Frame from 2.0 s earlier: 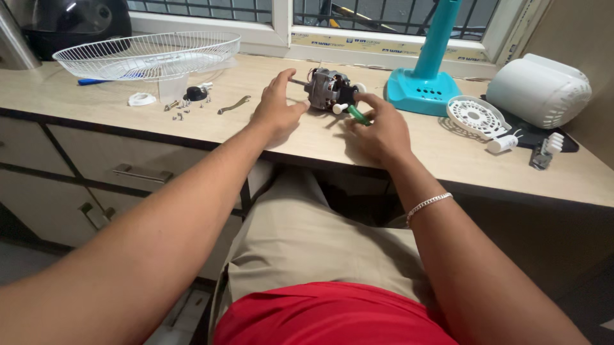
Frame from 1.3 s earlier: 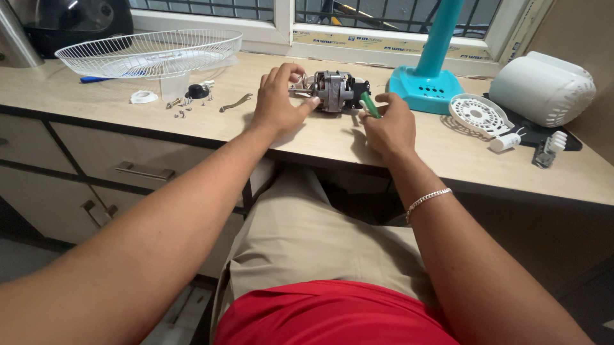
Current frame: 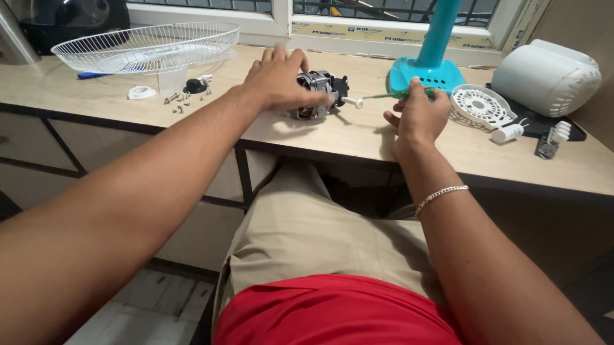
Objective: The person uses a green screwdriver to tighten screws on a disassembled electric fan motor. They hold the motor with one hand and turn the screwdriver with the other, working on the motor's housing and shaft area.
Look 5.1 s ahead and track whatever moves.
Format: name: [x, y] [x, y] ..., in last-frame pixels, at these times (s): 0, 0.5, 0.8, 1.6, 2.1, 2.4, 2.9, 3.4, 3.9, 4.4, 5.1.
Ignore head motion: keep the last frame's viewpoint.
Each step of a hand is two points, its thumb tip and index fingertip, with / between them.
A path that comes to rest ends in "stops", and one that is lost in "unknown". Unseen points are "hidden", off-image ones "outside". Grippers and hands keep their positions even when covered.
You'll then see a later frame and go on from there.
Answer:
green screwdriver: [397, 95] [395, 93] [386, 85] [374, 82] [373, 90] [375, 93] [373, 94] stops
left hand: [328, 104]/[302, 70] [335, 96]/[313, 87] [334, 99]/[333, 78] [340, 101]/[328, 76] [340, 118]/[321, 85] [333, 124]/[319, 85] [332, 123]/[319, 85] [331, 123]/[319, 84] [329, 125]/[319, 87] [328, 123]/[325, 90] [328, 122]/[325, 90]
right hand: [416, 79]/[413, 89] [409, 75]/[406, 89] [394, 67]/[396, 82] [374, 78]/[375, 77] [372, 79]/[376, 91] [378, 78]/[381, 95] [374, 82]/[378, 95] [372, 78]/[376, 94] [360, 86]/[370, 85] [357, 79]/[371, 84] [364, 87]/[378, 102]

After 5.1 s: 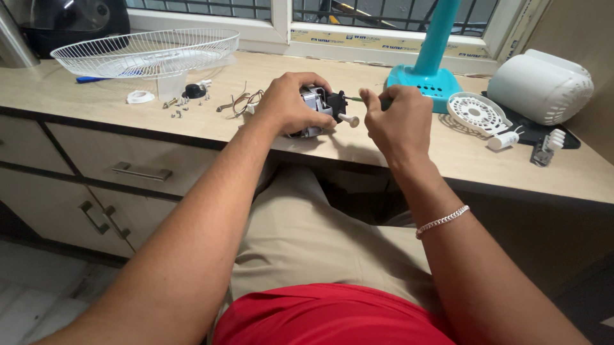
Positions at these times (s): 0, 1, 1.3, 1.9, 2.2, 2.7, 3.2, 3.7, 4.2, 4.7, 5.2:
right hand: [364, 93]/[378, 107] [362, 99]/[368, 93] [361, 100]/[369, 94] [358, 92]/[370, 95] [366, 91]/[379, 105] [357, 94]/[365, 91] [362, 94]/[370, 88] [364, 92]/[371, 79] [362, 89]/[380, 76] [366, 93]/[373, 65] [356, 84]/[376, 73]

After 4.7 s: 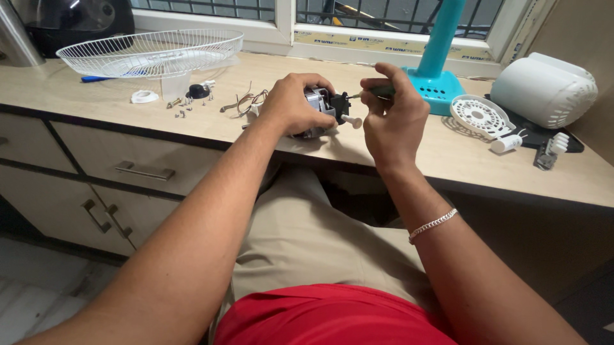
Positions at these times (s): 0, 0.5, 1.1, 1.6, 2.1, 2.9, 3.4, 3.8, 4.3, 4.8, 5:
right hand: [368, 94]/[376, 66] [359, 85]/[379, 75] [364, 83]/[384, 57] [366, 95]/[373, 81] [378, 81]/[391, 85] [371, 82]/[394, 99] [365, 87]/[375, 82] [373, 94]/[381, 86] [374, 91]/[389, 72] [372, 86]/[387, 77] [376, 92]/[386, 77]

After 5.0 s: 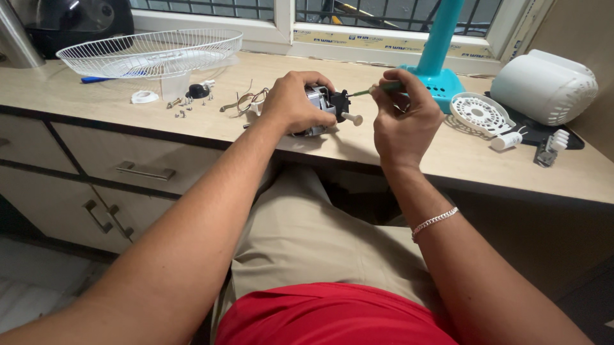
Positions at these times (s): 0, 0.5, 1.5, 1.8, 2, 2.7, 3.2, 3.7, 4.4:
right hand: [375, 89]/[384, 74] [368, 85]/[388, 62] [378, 90]/[390, 67] [374, 88]/[386, 68] [378, 84]/[392, 76] [369, 91]/[379, 76] [371, 84]/[386, 62] [375, 96]/[383, 61] [379, 86]/[392, 58]

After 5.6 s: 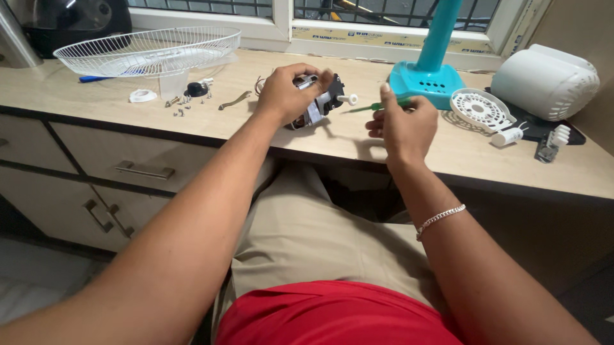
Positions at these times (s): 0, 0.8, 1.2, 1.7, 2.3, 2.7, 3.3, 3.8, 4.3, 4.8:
green screwdriver: [380, 106] [361, 109] [360, 111] [360, 111] [355, 112] [349, 108] [365, 109] [368, 105] [369, 103] [364, 103]
left hand: [335, 78]/[317, 80] [324, 58]/[317, 79] [325, 60]/[316, 81] [325, 61]/[316, 80] [322, 67]/[315, 75] [319, 73]/[316, 75] stops
right hand: [386, 89]/[389, 105] [359, 102]/[361, 116] [363, 99]/[360, 120] [361, 97]/[360, 124] [361, 98]/[362, 122] [353, 103]/[364, 109] [358, 100]/[367, 102] [355, 103]/[367, 85] [360, 99]/[378, 95] [363, 99]/[369, 90]

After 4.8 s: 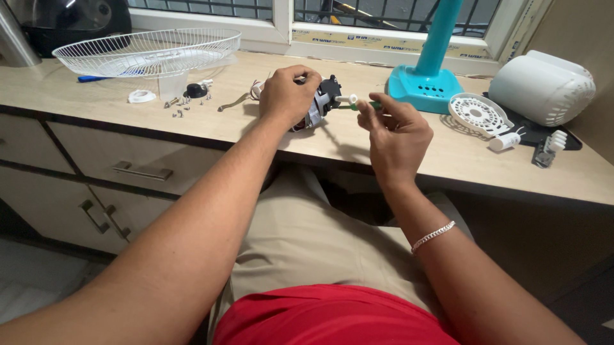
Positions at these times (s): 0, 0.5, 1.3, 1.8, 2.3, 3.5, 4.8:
right hand: [362, 103]/[369, 94] [363, 113]/[364, 89] [351, 112]/[361, 92] [363, 111]/[363, 91] [359, 111]/[367, 97] [356, 109]/[364, 93] [361, 106]/[363, 89]

